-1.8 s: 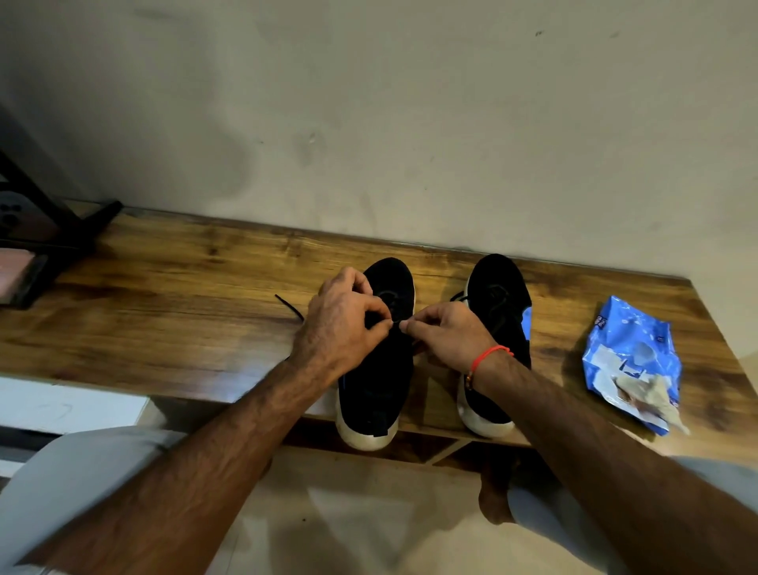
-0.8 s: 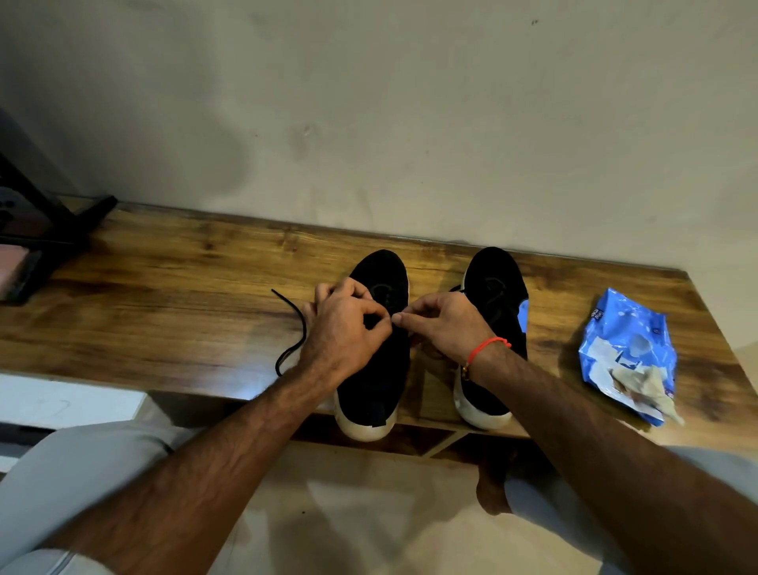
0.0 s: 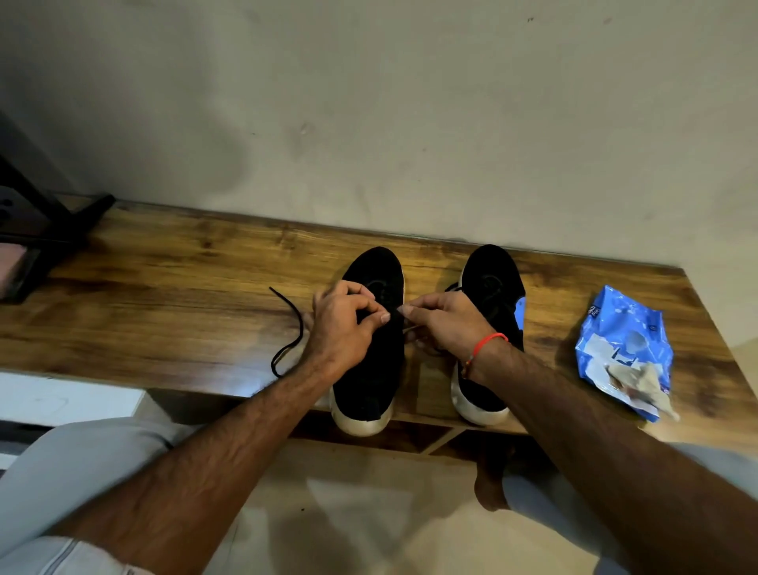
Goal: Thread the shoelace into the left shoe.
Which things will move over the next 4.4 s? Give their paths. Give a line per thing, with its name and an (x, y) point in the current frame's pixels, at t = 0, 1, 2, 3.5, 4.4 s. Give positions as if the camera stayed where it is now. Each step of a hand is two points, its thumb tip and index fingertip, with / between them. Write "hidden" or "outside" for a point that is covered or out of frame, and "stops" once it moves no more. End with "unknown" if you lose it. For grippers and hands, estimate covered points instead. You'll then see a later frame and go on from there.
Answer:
left hand: (386, 311)/(384, 311) (375, 313)/(372, 309) (382, 318)/(382, 317) (379, 354)/(354, 292) (359, 300)/(353, 324)
right hand: (403, 310)/(398, 316) (387, 313)/(391, 317) (397, 318)/(393, 318) (472, 271)/(468, 269) (422, 305)/(419, 309)

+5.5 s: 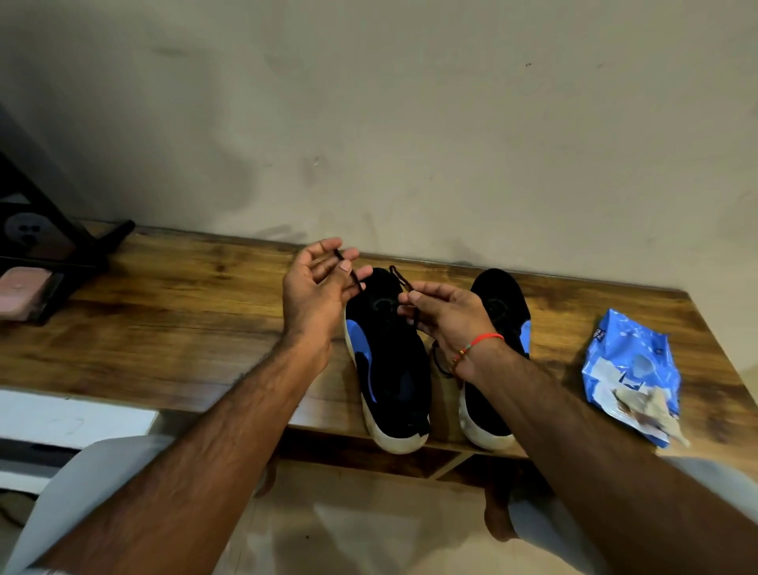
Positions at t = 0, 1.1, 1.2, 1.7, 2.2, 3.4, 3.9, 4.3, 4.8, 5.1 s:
black shoelace: (385, 294) (424, 192) (427, 191) (435, 176) (435, 175) (397, 305) (386, 310) (386, 302) (386, 311) (385, 317)
left hand: (345, 266)/(340, 247) (403, 42)/outside (411, 38)/outside (447, 5)/outside outside (357, 278)/(323, 237) (363, 306)/(358, 301) (381, 296)/(381, 285) (379, 299)/(369, 308) (379, 315)/(379, 323)
right hand: (409, 297)/(407, 289) (448, 72)/(433, 61) (453, 62)/(434, 51) outside/(466, 17) outside/(459, 8) (420, 286)/(424, 297) (396, 311)/(404, 329) (388, 308)/(386, 311) (388, 314)/(385, 327) (388, 316)/(386, 327)

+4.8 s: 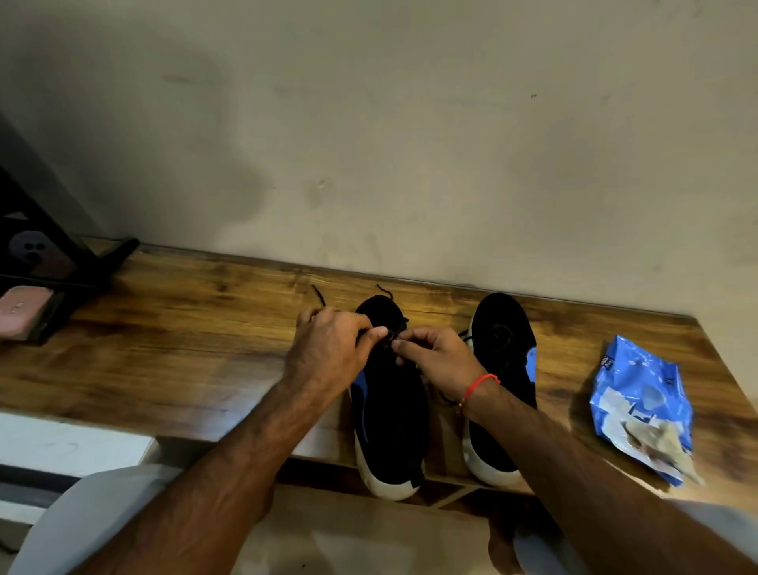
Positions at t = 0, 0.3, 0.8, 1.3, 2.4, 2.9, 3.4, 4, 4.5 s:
black shoelace: (391, 337) (390, 342) (387, 347) (387, 345) (373, 343) (379, 345) (360, 352) (370, 345) (373, 362)
left hand: (384, 325)/(373, 333) (384, 341)/(384, 350) (391, 363)/(387, 362) (388, 349)/(389, 350) (341, 312)/(315, 292) (370, 350)/(365, 341) (336, 321)/(281, 314) (362, 336)/(368, 349) (331, 359)/(336, 358)
right hand: (392, 340)/(389, 353) (392, 341)/(391, 354) (394, 337)/(392, 340) (388, 350)/(392, 348) (389, 348)/(394, 343) (390, 350)/(392, 344) (393, 348)/(396, 346) (396, 341)/(388, 340) (421, 352)/(417, 357)

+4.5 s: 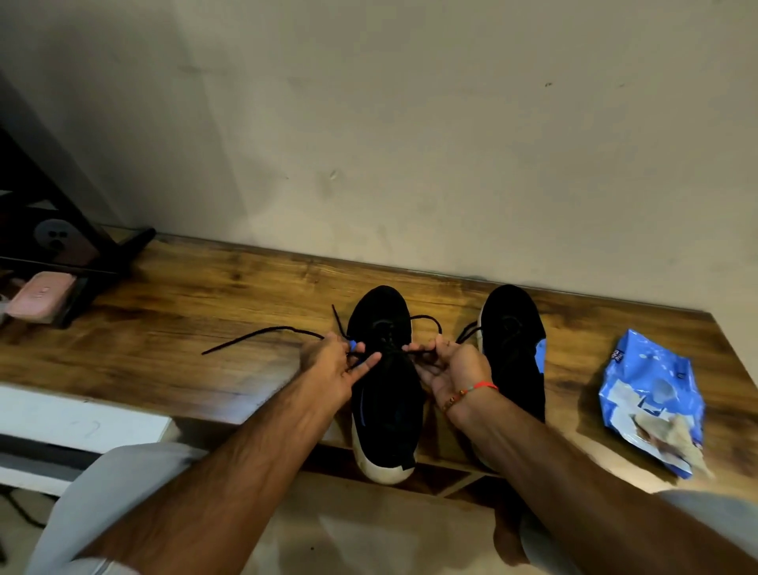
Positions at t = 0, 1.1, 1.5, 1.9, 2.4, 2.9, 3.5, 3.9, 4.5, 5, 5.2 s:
black shoelace: (385, 350) (394, 317) (394, 324) (385, 333) (386, 338) (388, 340) (382, 326) (392, 310) (401, 313) (390, 299) (369, 300)
left hand: (343, 346)/(349, 345) (397, 329)/(392, 315) (390, 322)/(392, 315) (380, 323)/(386, 338) (365, 331)/(368, 329) (347, 332)/(352, 333) (378, 315)/(381, 290) (373, 312)/(379, 304) (400, 327)/(401, 311) (330, 274)/(328, 274) (292, 251)/(300, 260)
right hand: (432, 341)/(428, 345) (388, 312)/(390, 338) (398, 326)/(402, 322) (383, 342)/(385, 335) (406, 335)/(411, 343) (433, 345)/(428, 328) (391, 328)/(396, 328) (412, 306)/(414, 320) (414, 299)/(409, 306) (426, 301)/(423, 304) (395, 314)/(392, 333)

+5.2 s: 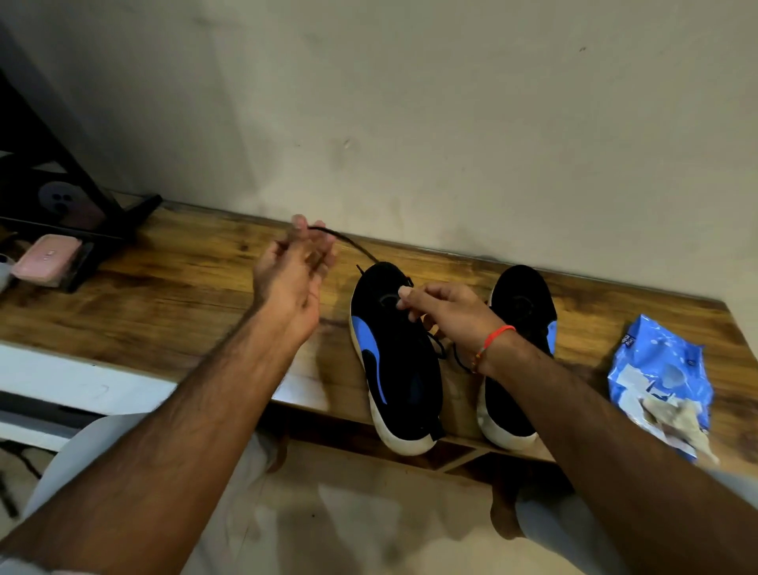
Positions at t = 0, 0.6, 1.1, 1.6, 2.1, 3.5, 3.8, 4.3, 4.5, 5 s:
black shoelace: (381, 273) (401, 315) (403, 319) (406, 318) (406, 319) (406, 319) (408, 319) (423, 309) (427, 313) (434, 315)
left hand: (305, 219)/(312, 229) (390, 314)/(388, 315) (395, 319)/(392, 322) (402, 324)/(400, 319) (397, 325)/(400, 319) (404, 323)/(390, 314) (405, 321)/(397, 311) (400, 328)/(399, 315) (387, 334)/(393, 324) (396, 319)/(389, 316)
right hand: (407, 288)/(403, 307) (412, 311)/(413, 315) (410, 312)/(414, 319) (414, 317)/(408, 314) (413, 320)/(411, 319) (410, 318)/(412, 321) (412, 316)/(413, 319) (463, 287)/(460, 286) (472, 282)/(466, 280) (485, 259)/(482, 256)

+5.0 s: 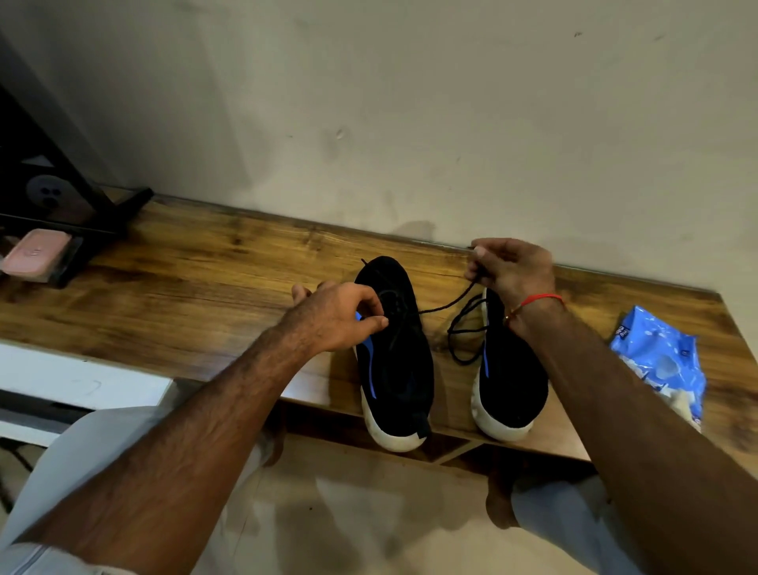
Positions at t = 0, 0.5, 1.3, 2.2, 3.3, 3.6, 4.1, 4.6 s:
black shoelace: (426, 309) (409, 315) (406, 314) (401, 319) (379, 316) (375, 316) (413, 303) (422, 316)
left hand: (388, 314)/(380, 311) (397, 316)/(391, 319) (398, 317)/(395, 316) (395, 319)/(393, 318) (345, 321)/(339, 334) (349, 338)/(341, 341) (402, 324)/(390, 320) (378, 319)/(375, 307)
right hand: (477, 253)/(473, 250) (421, 309)/(418, 311) (415, 311)/(412, 317) (411, 321)/(406, 323) (405, 298)/(407, 309) (391, 300)/(395, 309) (426, 286)/(422, 286) (480, 222)/(454, 246)

